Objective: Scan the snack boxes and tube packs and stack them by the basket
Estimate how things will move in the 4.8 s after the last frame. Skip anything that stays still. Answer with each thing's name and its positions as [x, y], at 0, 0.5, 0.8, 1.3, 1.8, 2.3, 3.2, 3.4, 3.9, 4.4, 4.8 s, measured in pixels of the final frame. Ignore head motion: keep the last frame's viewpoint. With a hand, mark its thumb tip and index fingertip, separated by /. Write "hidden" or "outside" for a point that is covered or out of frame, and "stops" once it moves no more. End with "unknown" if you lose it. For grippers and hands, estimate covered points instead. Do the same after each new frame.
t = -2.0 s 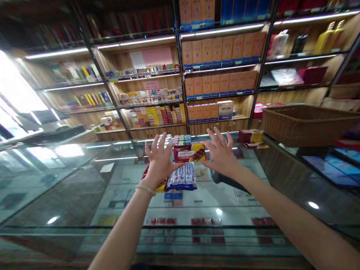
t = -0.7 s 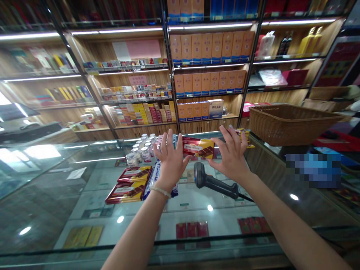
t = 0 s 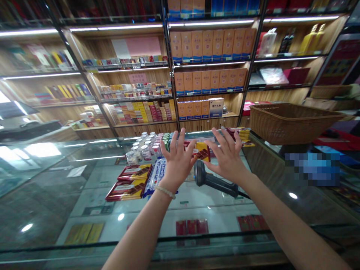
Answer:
red and yellow snack box: [198, 151] [202, 150] [206, 156] [206, 159] [206, 152] [206, 149] [198, 147] [194, 147] [192, 147] [192, 146] [189, 142]
dark gray barcode scanner: [214, 181] [214, 181] [214, 181] [214, 181] [214, 181] [214, 181] [214, 181] [214, 181] [213, 180] [211, 174] [214, 166]
left hand: [194, 156]/[196, 142] [199, 159]/[196, 142] [203, 165]/[201, 147] [206, 167]/[204, 148] [203, 164]/[186, 132] [198, 163]/[192, 136] [190, 157]/[186, 140] [187, 157]/[183, 140] [186, 156]/[181, 140] [186, 156]/[181, 140] [183, 153]/[176, 138]
right hand: [205, 160]/[205, 143] [217, 150]/[213, 135] [209, 165]/[205, 143] [208, 165]/[204, 147] [212, 159]/[213, 142] [215, 153]/[216, 140] [209, 156]/[218, 128] [204, 169]/[214, 139] [208, 193]/[209, 172] [210, 184]/[209, 173] [214, 176]/[212, 167]

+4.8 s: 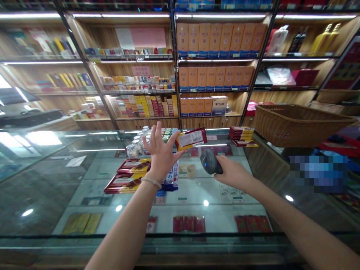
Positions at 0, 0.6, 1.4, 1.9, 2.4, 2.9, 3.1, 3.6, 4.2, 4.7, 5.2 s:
red and yellow snack box: [191, 139] [188, 138] [189, 140] [189, 139] [189, 139] [190, 139] [190, 140] [190, 140] [191, 139] [201, 145] [205, 148]
dark gray barcode scanner: [215, 165] [217, 164] [217, 165] [218, 164] [215, 166] [209, 177] [208, 179] [209, 181] [215, 184] stops
left hand: [185, 149]/[178, 133] [184, 148]/[175, 133] [185, 149]/[176, 134] [185, 149]/[176, 134] [185, 148]/[176, 134] [185, 149]/[177, 134] [186, 148]/[177, 135] [186, 149]/[177, 134] [186, 150]/[178, 135] [193, 156]/[188, 138] [198, 160]/[194, 140]
right hand: [215, 174]/[213, 165] [213, 176]/[211, 161] [213, 178]/[211, 169] [213, 177]/[210, 161] [215, 172]/[215, 165] [211, 184]/[209, 175] [211, 187]/[208, 177] [210, 188]/[208, 179] [210, 163]/[215, 151] [217, 154]/[222, 134] [217, 156]/[219, 138]

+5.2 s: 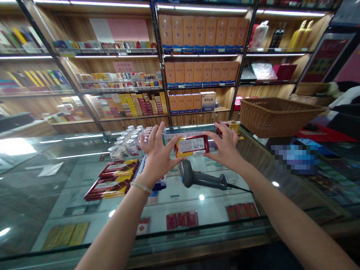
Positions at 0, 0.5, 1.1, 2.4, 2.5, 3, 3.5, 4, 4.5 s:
red and yellow snack box: [192, 145] [191, 144] [192, 148] [199, 159] [196, 157] [199, 144] [196, 146] [194, 142] [207, 145]
left hand: [185, 157]/[180, 137] [183, 155]/[178, 130] [187, 159]/[190, 138] [195, 163]/[196, 144] [195, 163]/[195, 143] [192, 162]/[179, 127] [185, 157]/[182, 136] [184, 154]/[177, 136] [196, 157]/[190, 140]
right hand: [204, 152]/[204, 134] [201, 153]/[204, 135] [199, 158]/[201, 140] [197, 160]/[196, 142] [198, 157]/[198, 140] [205, 151]/[207, 136] [205, 153]/[206, 138] [204, 150]/[209, 129] [217, 152]/[219, 135]

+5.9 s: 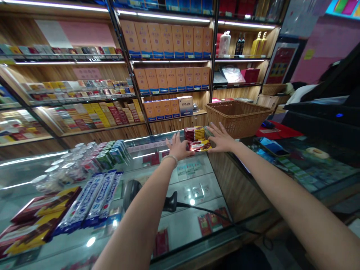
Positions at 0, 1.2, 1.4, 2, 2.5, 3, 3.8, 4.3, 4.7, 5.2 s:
left hand: [194, 154]/[189, 145] [192, 148]/[187, 145] [191, 149]/[188, 146] [189, 149]/[190, 146] [189, 150]/[189, 145] [193, 150]/[186, 134] [166, 142]/[161, 128] [126, 157]/[120, 140] [115, 172]/[112, 156] [116, 182]/[115, 164]
right hand: [208, 151]/[209, 141] [208, 145]/[205, 143] [207, 145]/[205, 142] [207, 145]/[205, 142] [207, 146]/[205, 141] [204, 148]/[203, 135] [185, 146]/[182, 132] [161, 152]/[161, 137] [151, 164]/[151, 149] [150, 177]/[151, 162]

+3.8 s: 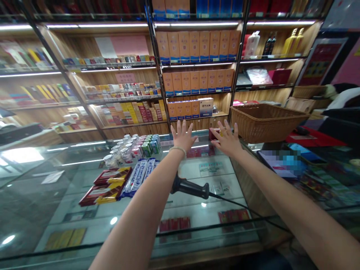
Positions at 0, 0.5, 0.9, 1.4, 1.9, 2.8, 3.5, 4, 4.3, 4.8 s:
red and yellow snack box: [112, 175] [112, 175] [112, 175] [112, 175] [112, 175] [112, 175] [115, 182] [117, 181] [114, 177] [123, 162]
left hand: [196, 136]/[192, 124] [165, 145]/[161, 132] [158, 156]/[156, 143] [159, 164]/[158, 150] [146, 161]/[143, 148] [99, 179]/[94, 178] [106, 189]/[99, 184] [107, 189]/[102, 185] [103, 185]/[99, 180] [110, 171]/[104, 165]
right hand: [212, 142]/[211, 129] [193, 145]/[193, 132] [187, 153]/[186, 141] [185, 163]/[185, 152] [179, 165]/[180, 155] [123, 185]/[130, 168] [120, 188]/[132, 170] [121, 187]/[133, 173] [121, 184]/[129, 169] [129, 170]/[136, 153]

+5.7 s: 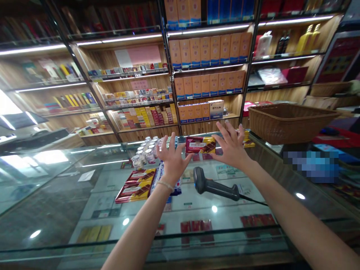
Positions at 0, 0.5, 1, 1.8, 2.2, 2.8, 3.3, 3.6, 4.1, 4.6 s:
red and yellow snack box: [201, 146] [203, 150] [200, 154] [192, 157] [192, 154] [196, 159] [200, 153] [200, 154] [195, 151] [193, 152]
left hand: [191, 153]/[185, 147] [193, 157]/[185, 146] [195, 163]/[191, 145] [192, 161]/[187, 148] [192, 161]/[186, 147] [202, 166]/[193, 151] [197, 164]/[184, 138] [194, 165]/[188, 144] [189, 162]/[183, 146] [188, 160]/[182, 147]
right hand: [211, 152]/[213, 138] [213, 157]/[215, 142] [211, 160]/[211, 145] [193, 164]/[191, 148] [200, 156]/[197, 136] [200, 166]/[198, 147] [209, 157]/[211, 144] [208, 158]/[211, 144] [206, 159]/[206, 137] [207, 200]/[210, 166]

